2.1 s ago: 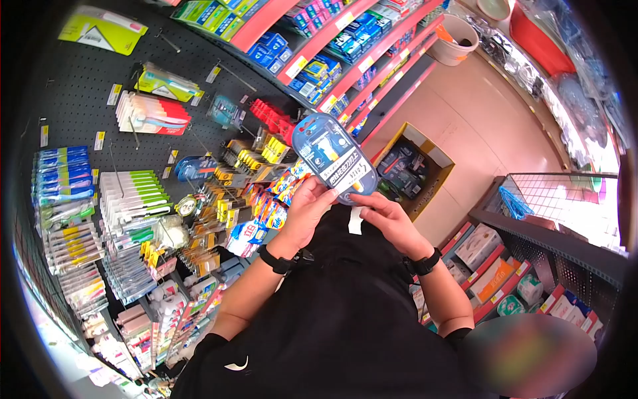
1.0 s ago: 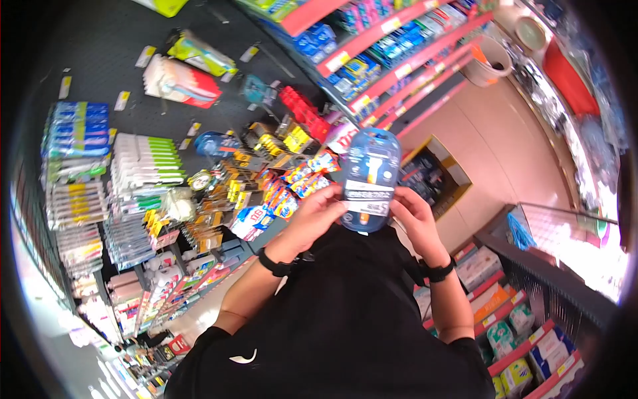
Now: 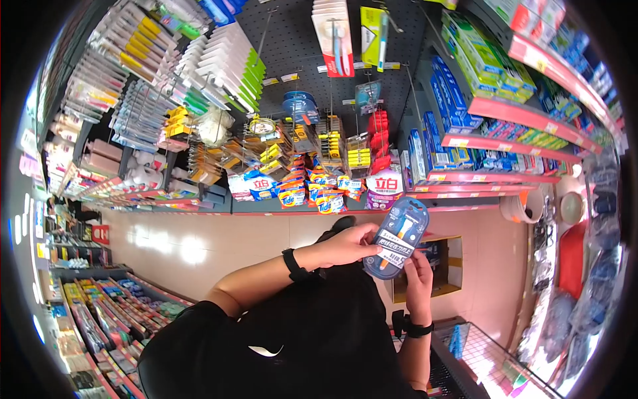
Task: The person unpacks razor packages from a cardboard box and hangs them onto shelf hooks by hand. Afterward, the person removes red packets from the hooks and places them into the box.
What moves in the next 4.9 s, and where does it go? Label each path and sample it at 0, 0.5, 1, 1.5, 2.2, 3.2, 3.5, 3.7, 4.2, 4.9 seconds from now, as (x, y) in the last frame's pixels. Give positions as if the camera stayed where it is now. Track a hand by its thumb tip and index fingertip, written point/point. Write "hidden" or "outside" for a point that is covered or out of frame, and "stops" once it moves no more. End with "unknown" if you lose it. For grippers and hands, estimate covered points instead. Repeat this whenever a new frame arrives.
gray-blue razor pack with white label: (396, 238) (342, 187) (321, 157) (322, 154) (333, 142) (334, 98) (333, 93) stops
left hand: (382, 247)/(385, 239) (334, 195)/(337, 197) (311, 167)/(315, 169) (314, 168)/(317, 167) (325, 155)/(329, 154) (324, 121)/(328, 125) (336, 170)/(339, 179) (335, 201)/(334, 206) (308, 223)/(305, 225) (317, 228)/(316, 230)
right hand: (408, 260)/(407, 250) (364, 210)/(363, 203) (345, 179)/(347, 175) (343, 177)/(346, 173) (347, 160)/(350, 155) (369, 215)/(374, 211) (384, 249)/(387, 246) (391, 266)/(393, 264) (401, 271)/(401, 269) (403, 259)/(404, 253)

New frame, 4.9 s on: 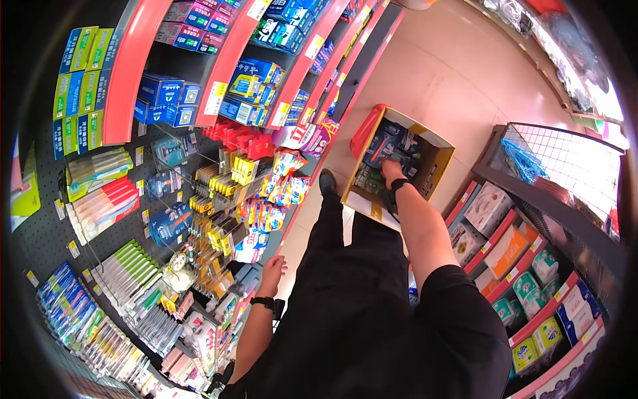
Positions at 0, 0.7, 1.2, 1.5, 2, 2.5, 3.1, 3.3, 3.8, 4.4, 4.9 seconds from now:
blue pack with orange razor: (380, 150) (381, 180) (271, 237) (251, 266) (220, 278) (202, 275) (191, 274) stops
left hand: (281, 259)/(285, 257) (279, 231)/(285, 227) (267, 264)/(276, 249) (246, 288)/(254, 272) (217, 297)/(219, 286) (202, 298)/(197, 283) (195, 294)/(191, 281) (194, 293)/(191, 280) (192, 290)/(190, 278) (186, 286)/(192, 274) (186, 289)/(190, 274)
right hand: (381, 167)/(377, 161) (392, 208)/(388, 192) (317, 261)/(309, 245) (278, 274)/(274, 265) (242, 281)/(239, 275) (220, 274)/(220, 268) (203, 274)/(205, 270) (202, 277)/(201, 272) (199, 277)/(198, 273) (200, 279)/(197, 272) (206, 283)/(196, 274)

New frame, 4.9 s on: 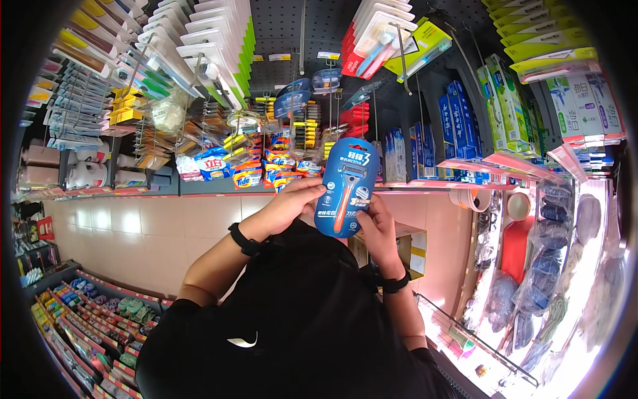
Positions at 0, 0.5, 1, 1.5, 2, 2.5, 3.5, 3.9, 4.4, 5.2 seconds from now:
blue pack with orange razor: (347, 188) (346, 189) (349, 189) (345, 187) (328, 179) (327, 176) (350, 195) (318, 181) (295, 169) (293, 137)
left hand: (323, 186)/(335, 183) (322, 187)/(334, 183) (325, 188)/(336, 185) (325, 189)/(337, 186) (315, 181)/(324, 180) (314, 176)/(320, 177) (337, 195)/(342, 193) (305, 185)/(312, 179) (281, 174)/(288, 166) (279, 137)/(286, 137)
right hand: (358, 213)/(356, 196) (364, 210)/(356, 196) (366, 209)/(359, 196) (359, 207)/(355, 193) (342, 195)/(339, 186) (340, 190)/(338, 183) (360, 209)/(357, 201) (335, 195)/(331, 186) (311, 180)/(310, 173) (306, 148)/(305, 149)

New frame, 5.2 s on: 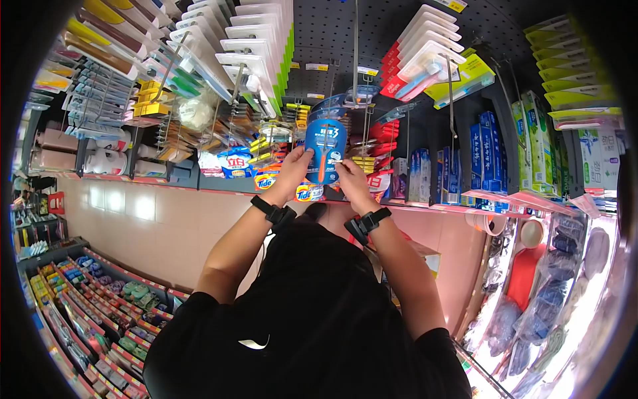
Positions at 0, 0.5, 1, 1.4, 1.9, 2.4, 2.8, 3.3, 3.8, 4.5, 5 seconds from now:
blue pack with orange razor: (325, 152) (324, 131) (326, 114) (326, 108) stops
teal Gillette razor pack: hidden hidden hidden hidden hidden hidden hidden (393, 263) (395, 263) (427, 290) (439, 287)
left hand: (311, 151)/(318, 152) (313, 126)/(320, 130) (316, 114)/(320, 118) (318, 154)/(323, 161) (316, 234)/(313, 235) (371, 268)/(378, 260) (386, 272)/(393, 259) (387, 272)/(395, 259) (385, 271)/(393, 259) (418, 293)/(418, 284) (427, 302)/(430, 291)
right hand: (337, 164)/(335, 165) (329, 173)/(340, 155) (352, 211)/(353, 199) (387, 249)/(383, 242) (384, 279)/(386, 274) (378, 282)/(377, 278) (385, 272)/(391, 269) (388, 273)/(398, 270) (394, 272)/(397, 270) (431, 301)/(428, 295) (441, 302)/(441, 293)

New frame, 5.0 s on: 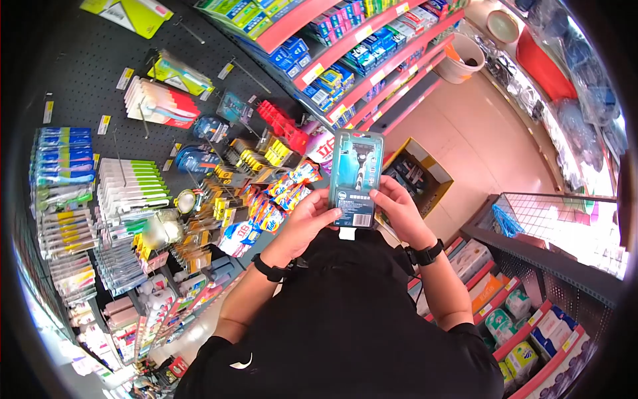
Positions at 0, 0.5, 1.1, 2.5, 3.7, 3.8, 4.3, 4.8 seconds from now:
teal Gillette razor pack: (356, 180) (339, 181) (334, 184) (325, 192) (278, 198) (273, 198) (245, 194) (229, 193)
left hand: (339, 209)/(341, 195) (319, 211)/(324, 199) (318, 215)/(320, 201) (301, 216)/(304, 198) (261, 216)/(269, 205) (255, 214)/(263, 205) (231, 207)/(237, 196) (216, 198)/(231, 195)
right hand: (374, 192)/(367, 184) (358, 194)/(351, 184) (353, 197)/(348, 180) (351, 191)/(332, 188) (299, 192)/(288, 195) (293, 190)/(284, 195) (258, 188)/(257, 191) (234, 192)/(235, 185)

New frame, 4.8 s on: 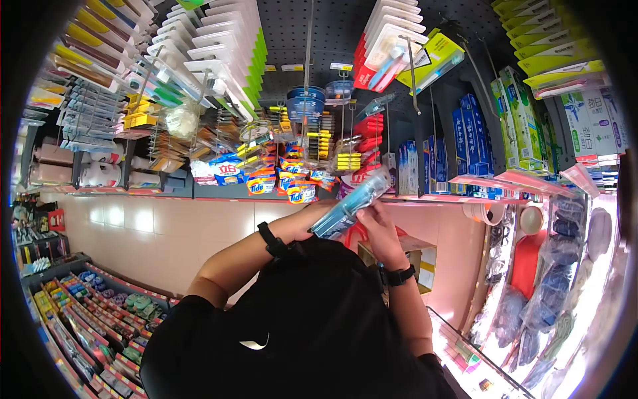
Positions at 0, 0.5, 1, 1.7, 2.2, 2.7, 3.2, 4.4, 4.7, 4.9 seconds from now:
teal Gillette razor pack: (351, 204) (342, 195) (308, 185) (302, 180) (313, 184) (319, 187) (328, 191) (384, 198) (384, 191) (381, 188)
left hand: (346, 204)/(356, 211) (323, 179)/(336, 186) (295, 182)/(300, 180) (288, 175)/(294, 175) (299, 179)/(305, 178) (307, 181)/(312, 180) (318, 184)/(325, 183) (379, 197)/(380, 199) (379, 188)/(380, 190) (377, 188)/(377, 190)
right hand: (362, 212)/(358, 201) (358, 195)/(355, 192) (327, 187)/(325, 183) (319, 182)/(318, 176) (330, 186)/(327, 182) (337, 190)/(334, 186) (346, 194)/(342, 188) (393, 197)/(391, 189) (392, 189)/(392, 181) (390, 187)/(389, 179)

